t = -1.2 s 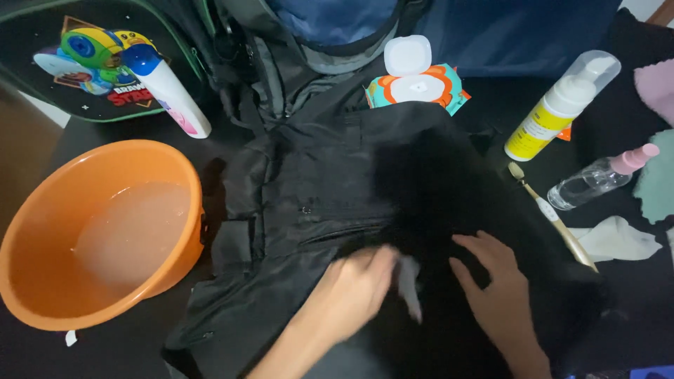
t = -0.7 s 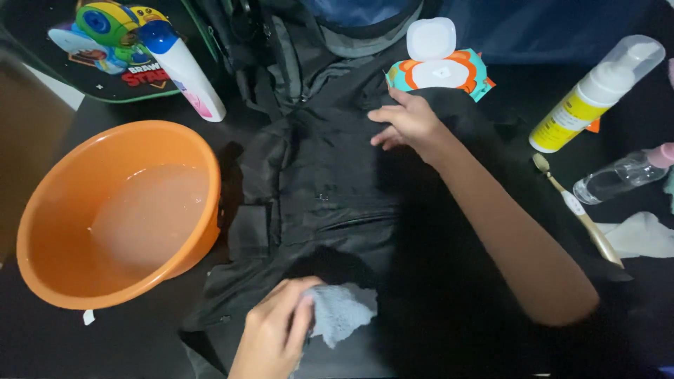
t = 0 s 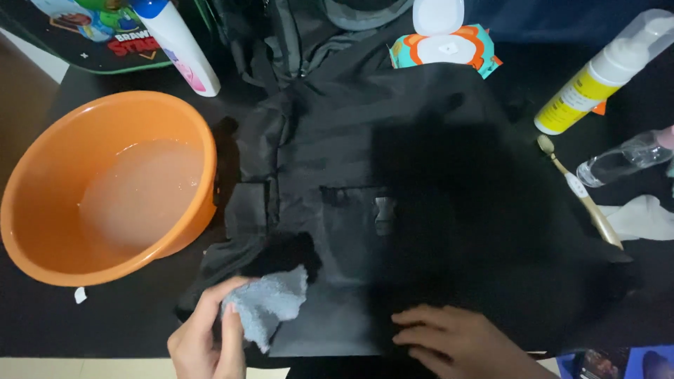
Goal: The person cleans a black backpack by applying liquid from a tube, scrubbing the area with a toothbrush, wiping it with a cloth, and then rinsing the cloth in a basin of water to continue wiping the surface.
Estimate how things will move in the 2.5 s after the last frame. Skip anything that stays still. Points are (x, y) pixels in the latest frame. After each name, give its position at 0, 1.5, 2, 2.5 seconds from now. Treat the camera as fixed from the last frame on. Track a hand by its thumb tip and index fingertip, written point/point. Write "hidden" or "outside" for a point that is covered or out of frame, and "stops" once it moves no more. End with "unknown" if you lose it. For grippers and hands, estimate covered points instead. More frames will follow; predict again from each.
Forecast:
small blue-grey cloth: (265, 302) (339, 227) (383, 201) (376, 312)
left hand: (230, 298)/(251, 283) (341, 267)/(358, 243) (422, 231)/(435, 201) (363, 290)/(373, 292)
right hand: (421, 357)/(397, 338) (437, 273)/(431, 236) (471, 243)/(501, 199) (498, 242)/(517, 201)

